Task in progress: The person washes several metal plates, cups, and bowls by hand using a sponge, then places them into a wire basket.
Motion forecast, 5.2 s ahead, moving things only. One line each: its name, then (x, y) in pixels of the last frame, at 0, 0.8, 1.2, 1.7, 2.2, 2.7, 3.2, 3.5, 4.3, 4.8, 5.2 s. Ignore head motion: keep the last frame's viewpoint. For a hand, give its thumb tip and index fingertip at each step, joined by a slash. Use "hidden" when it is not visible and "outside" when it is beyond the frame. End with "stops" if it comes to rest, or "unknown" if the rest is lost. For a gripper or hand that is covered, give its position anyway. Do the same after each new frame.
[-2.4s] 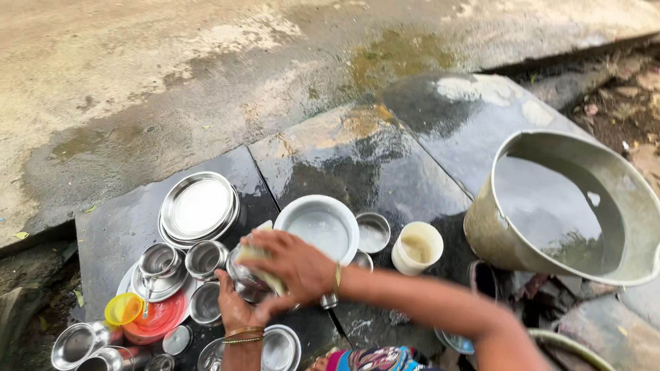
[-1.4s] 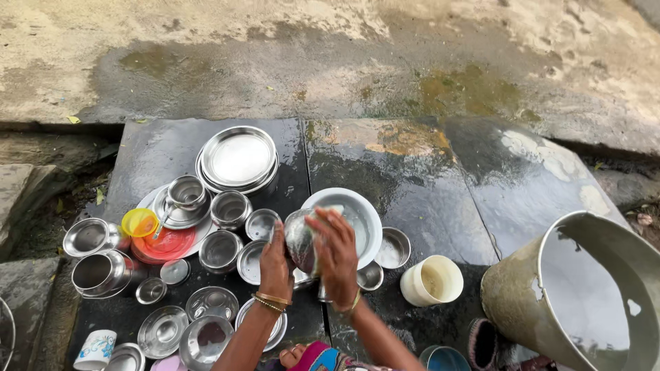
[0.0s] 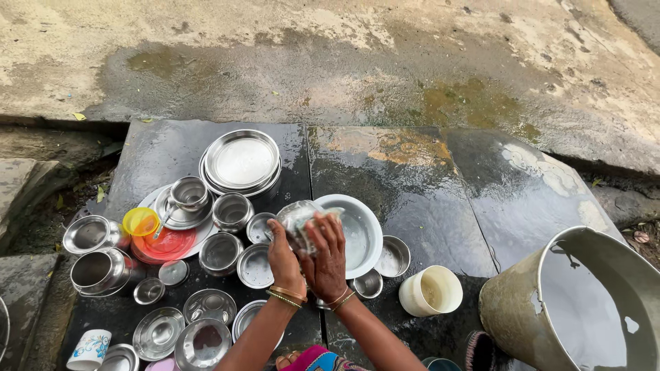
round steel pot: (298, 222) (282, 221) (286, 210) (286, 209) (289, 206) (290, 222) (308, 245) (314, 244) (305, 231) (306, 223) (320, 245)
yellow-green sponge: (319, 228) (302, 199) (293, 199) (300, 208) (303, 205) (287, 217) (297, 218) (303, 216) (315, 248) (342, 226) (304, 217)
left hand: (269, 227)/(294, 220) (263, 199)/(281, 198) (273, 208)/(294, 211) (255, 199)/(280, 207) (251, 197)/(274, 198) (267, 206)/(293, 210) (271, 212)/(295, 210) (277, 214)/(297, 208) (259, 210)/(273, 218) (276, 220)/(295, 217) (300, 226)/(305, 227)
right hand: (304, 242)/(314, 215) (290, 224)/(283, 204) (286, 237)/(281, 196) (281, 225)/(280, 195) (282, 227)/(284, 195) (285, 236)/(291, 194) (286, 256)/(291, 215) (292, 248)/(294, 205) (292, 263)/(286, 247) (329, 218)/(322, 202) (319, 213)/(304, 212)

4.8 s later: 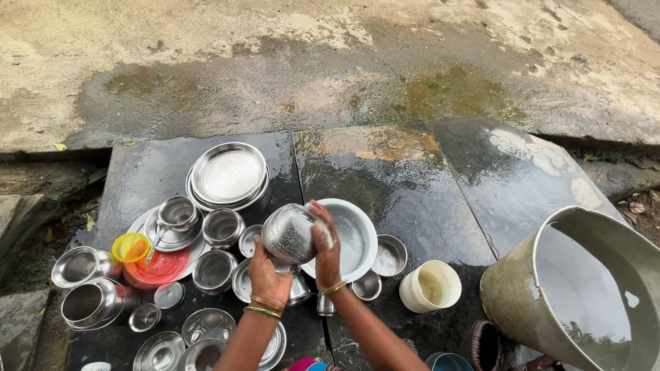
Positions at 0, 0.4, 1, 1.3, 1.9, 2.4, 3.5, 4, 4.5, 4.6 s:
round steel pot: (291, 234) (306, 255) (303, 285) (303, 286) (301, 247) (307, 245) (307, 235) (307, 220) stops
yellow-green sponge: (325, 234) (287, 229) (316, 244) (317, 246) (330, 234) hidden hidden hidden hidden hidden
left hand: (259, 234)/(279, 229) (283, 237)/(290, 238) (288, 245)/(300, 251) (285, 238)/(301, 245) (268, 230)/(283, 229) (297, 229)/(297, 222) (304, 239)/(292, 215) (303, 227)/(291, 204) stops
right hand: (310, 228)/(302, 212) (301, 223)/(287, 223) (311, 250)/(305, 246) (312, 250)/(299, 249) (325, 232)/(311, 237) (289, 278)/(283, 257) (298, 268)/(295, 259) (295, 254)/(294, 245) (297, 256)/(294, 242) (296, 253)/(298, 237)

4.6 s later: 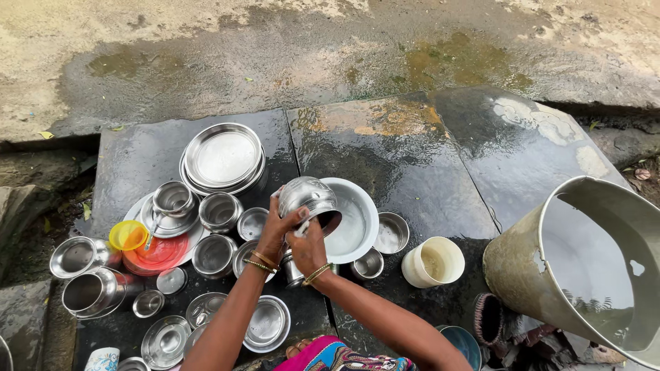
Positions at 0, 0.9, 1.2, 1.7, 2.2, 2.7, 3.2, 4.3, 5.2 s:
round steel pot: (308, 206) (316, 243) (300, 241) (305, 240) (308, 241) (313, 223) (313, 225) (312, 235) (315, 237)
left hand: (304, 211)/(286, 187) (300, 227)/(295, 221) (285, 216)/(299, 207) (282, 216)/(301, 205) (292, 213)/(309, 208) (316, 226)/(299, 206) (312, 225)/(294, 206) (313, 237)/(295, 213) (319, 237)/(301, 213)
right hand: (298, 238)/(299, 222) (303, 257)/(300, 249) (306, 258)/(295, 249) (309, 255)/(292, 247) (304, 270)/(304, 258) (309, 255)/(306, 240) (303, 255)/(305, 239) (307, 267)/(295, 251) (304, 266)/(303, 260)

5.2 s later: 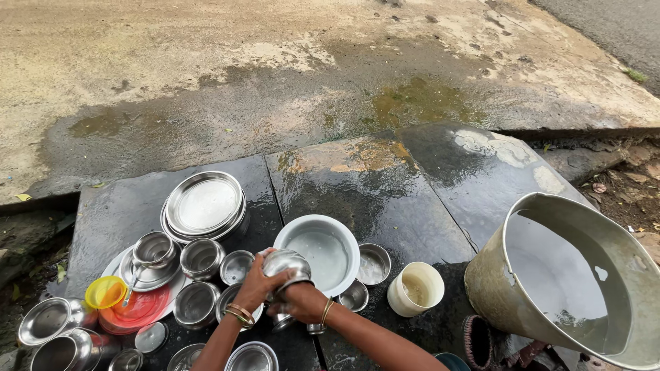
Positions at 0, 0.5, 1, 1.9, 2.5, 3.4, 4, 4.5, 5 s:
round steel pot: (287, 272) (288, 257) (282, 257) (271, 308) (248, 299) (217, 263) (233, 256) (222, 260) (233, 259)
yellow-green sponge: hidden hidden hidden (290, 265) (280, 268) (322, 354) stops
left hand: (291, 272)/(272, 248) (296, 276)/(286, 247) (310, 288)/(292, 250) (255, 290)/(259, 269) (225, 276)/(245, 279) (210, 254)/(205, 247) (230, 252)/(228, 247) (193, 256)/(202, 252) (234, 245)/(233, 243)
right hand: (278, 304)/(277, 298) (304, 247)/(289, 259) (300, 250)/(294, 262) (283, 270)/(280, 277) (273, 275)/(264, 273) (322, 271)/(313, 276) (250, 223)/(243, 232) (325, 247)/(319, 249) (222, 229)/(212, 235)

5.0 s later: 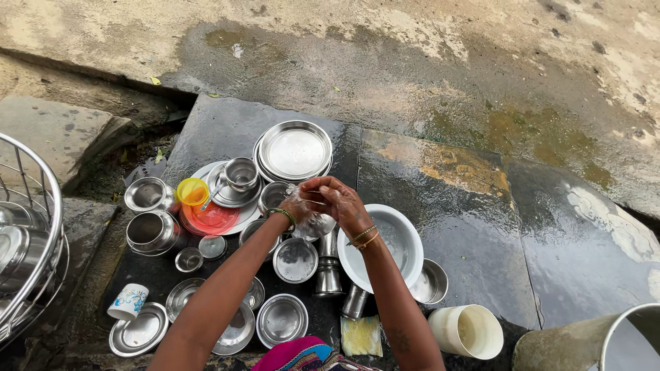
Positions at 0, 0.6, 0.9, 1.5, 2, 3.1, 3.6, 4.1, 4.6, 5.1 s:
round steel pot: (312, 214) (307, 226) (308, 225) (319, 246) (354, 237) (381, 248) (395, 248) (390, 241) (390, 255) (381, 234)
left hand: (319, 203)/(317, 200) (317, 228)/(311, 225) (307, 239)/(312, 234) (287, 224)/(290, 221) (299, 234)/(306, 233) (364, 263)/(373, 243) (371, 257)/(387, 244) (378, 241)/(365, 224) (389, 248)/(381, 227) (364, 220)/(372, 219)
right hand: (329, 187)/(319, 189) (366, 217)/(361, 223) (321, 243)/(321, 226) (344, 250)/(342, 248) (361, 251)/(347, 247) (378, 263)/(383, 260) (392, 264)/(393, 262) (395, 245)/(394, 244) (427, 251)/(419, 242) (403, 227)/(400, 226)

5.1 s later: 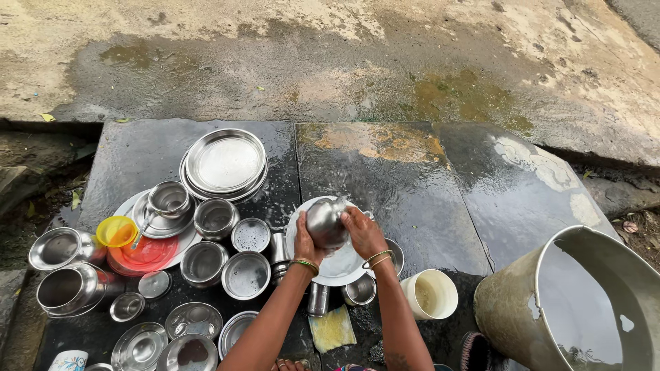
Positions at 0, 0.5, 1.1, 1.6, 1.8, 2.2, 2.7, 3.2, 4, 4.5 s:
round steel pot: (328, 223) (331, 234) (318, 268) (176, 178) (210, 182) (335, 243) (337, 242) (338, 229) (322, 236) (323, 224)
left hand: (308, 214)/(318, 210) (340, 251)/(331, 212) (300, 265)/(310, 242) (146, 179)/(179, 171) (204, 186)/(194, 171) (326, 237)/(320, 220) (329, 249)/(320, 234) (312, 225)/(311, 220) (309, 226)/(309, 214) (295, 216)/(320, 214)
right hand: (347, 211)/(345, 210) (335, 224)/(337, 235) (316, 244)/(321, 248) (322, 242)/(316, 235) (323, 241)/(321, 227) (350, 225)/(347, 226) (335, 223)/(347, 229) (339, 238)/(348, 235) (364, 219)/(356, 215) (342, 211)/(337, 204)

